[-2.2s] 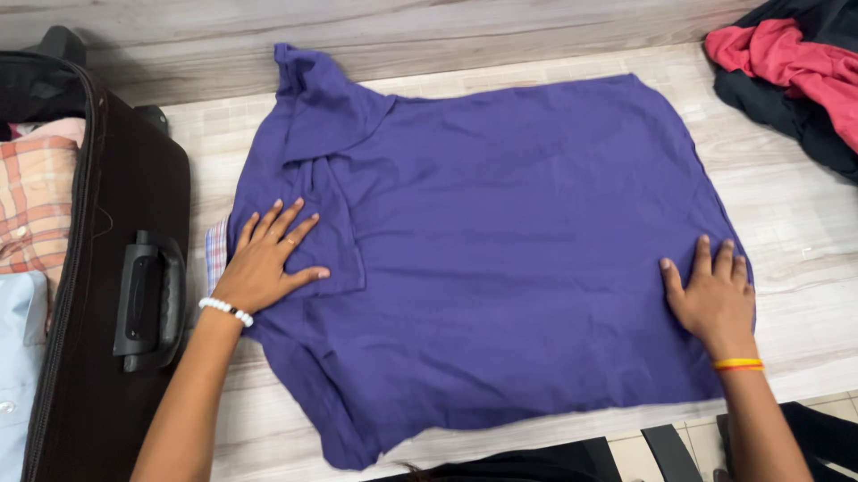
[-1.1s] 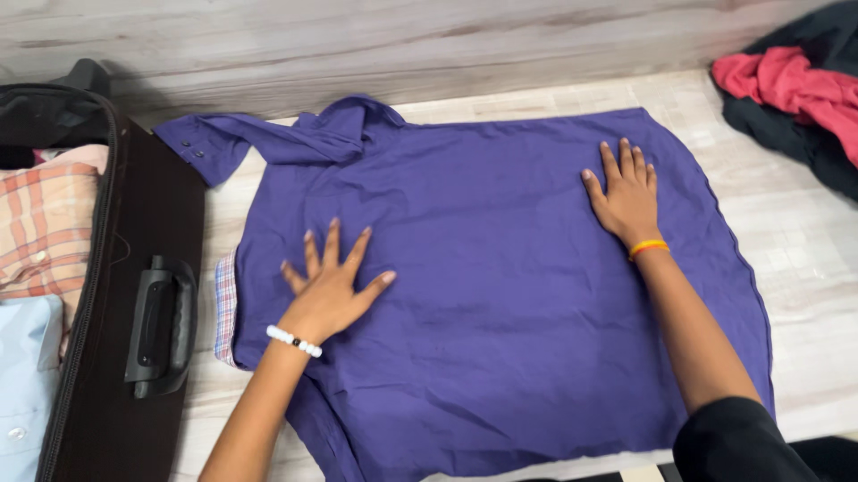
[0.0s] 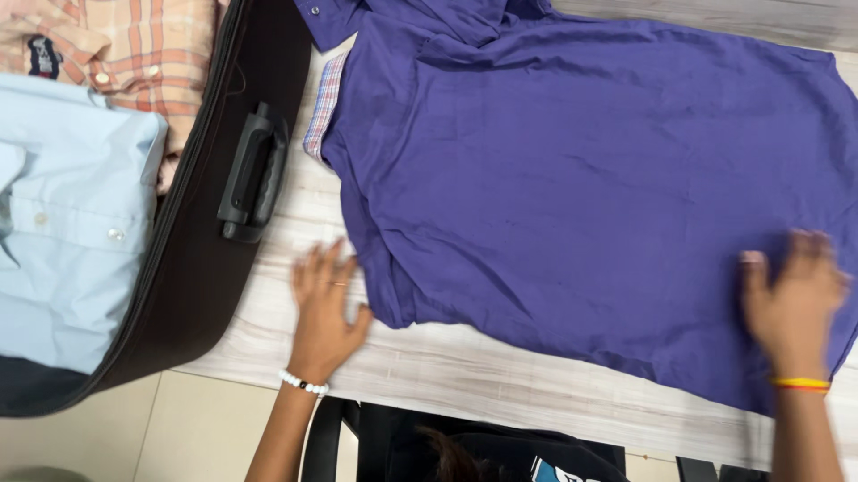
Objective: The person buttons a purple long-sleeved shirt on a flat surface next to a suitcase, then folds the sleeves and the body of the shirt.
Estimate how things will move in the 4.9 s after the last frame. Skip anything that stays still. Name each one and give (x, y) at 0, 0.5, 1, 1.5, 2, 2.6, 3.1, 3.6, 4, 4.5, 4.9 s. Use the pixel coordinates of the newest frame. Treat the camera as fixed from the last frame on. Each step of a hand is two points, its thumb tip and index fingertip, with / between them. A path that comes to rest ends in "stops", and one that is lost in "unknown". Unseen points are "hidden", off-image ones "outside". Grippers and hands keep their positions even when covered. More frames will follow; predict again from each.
purple long-sleeved shirt: (590, 187) (598, 173) (621, 157) (614, 195) (596, 194) (579, 211) (576, 153) (575, 164) (587, 185) (561, 190) (578, 194)
left hand: (371, 300)/(356, 250) (490, 182)/(475, 141) (446, 144)/(456, 128) (355, 397)/(370, 388) (411, 258)/(430, 228) (454, 189)/(432, 121) (415, 127)/(407, 74) (371, 291)/(389, 268) (345, 324)/(354, 305) (357, 318)/(368, 304) (333, 320)/(354, 304)
right hand: (738, 256)/(791, 233) (608, 218)/(608, 220) (630, 207)/(647, 196) (676, 367)/(638, 333) (700, 236)/(722, 194) (681, 189)/(725, 150) (708, 123)/(740, 90) (730, 266)/(758, 229) (791, 360)/(845, 337) (732, 365)/(723, 341) (780, 383)/(774, 362)

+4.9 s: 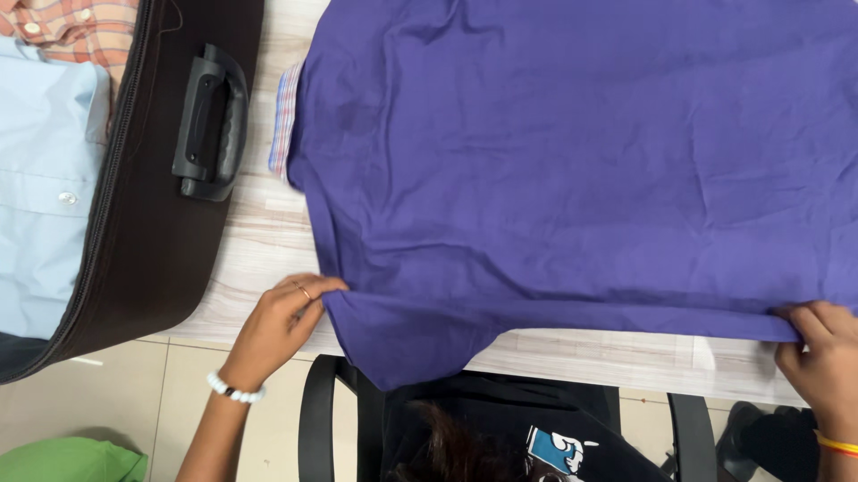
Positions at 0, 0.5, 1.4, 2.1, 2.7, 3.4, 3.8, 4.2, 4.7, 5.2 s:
purple long-sleeved shirt: (576, 150) (584, 114) (566, 131) (574, 137) (573, 136) (578, 137) (577, 134) (573, 132) (580, 123) (583, 118)
left hand: (322, 302)/(343, 283) (337, 92)/(343, 81) (326, 158)/(319, 165) (357, 181)/(340, 151) (356, 161)/(350, 141) (340, 136)/(337, 133) (343, 139)/(339, 139) (350, 131)/(341, 136) (353, 128)/(340, 128) (371, 87)/(353, 89)
right hand: (795, 334)/(788, 313) (837, 146)/(844, 146) (852, 264)/outside outside outside (433, 340)/(442, 284) (457, 221)/(437, 213) (529, 94)/(523, 95) (735, 128)/(742, 106) outside

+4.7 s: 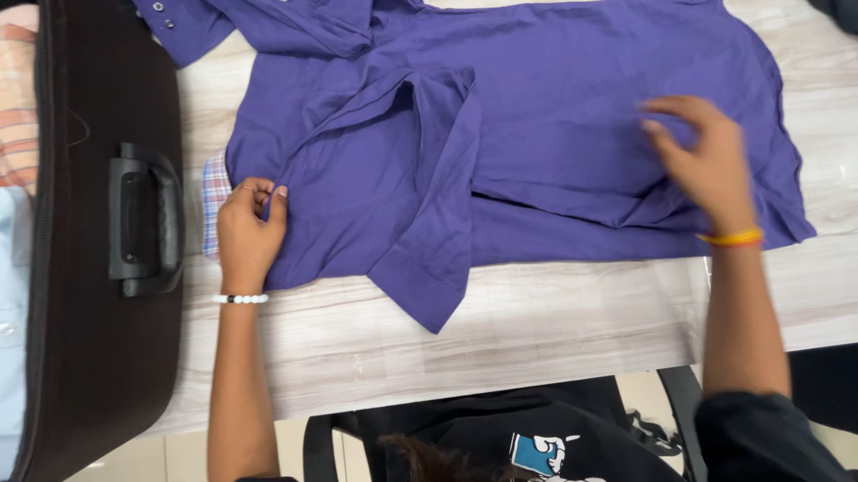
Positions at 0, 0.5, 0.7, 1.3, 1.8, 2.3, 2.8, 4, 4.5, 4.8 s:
purple long-sleeved shirt: (509, 141) (511, 136) (508, 132) (507, 132) (511, 138) (497, 141) (511, 146) (492, 157) stops
left hand: (286, 188)/(274, 190) (295, 148)/(278, 152) (295, 153)/(282, 158) (302, 162)/(284, 165) (331, 170)/(320, 148) (394, 225)/(388, 217) (395, 264)/(396, 252) (336, 270)/(339, 249) (403, 266)/(388, 215) (387, 276)/(371, 221)
right hand: (644, 131)/(646, 109) (810, 120)/(814, 126) (763, 126)/(775, 132) (696, 164)/(720, 120) (505, 184)/(533, 185) (722, 224)/(672, 189) (744, 221)/(753, 184) (713, 124)/(734, 85) (572, 199)/(571, 146) (678, 171)/(696, 120)

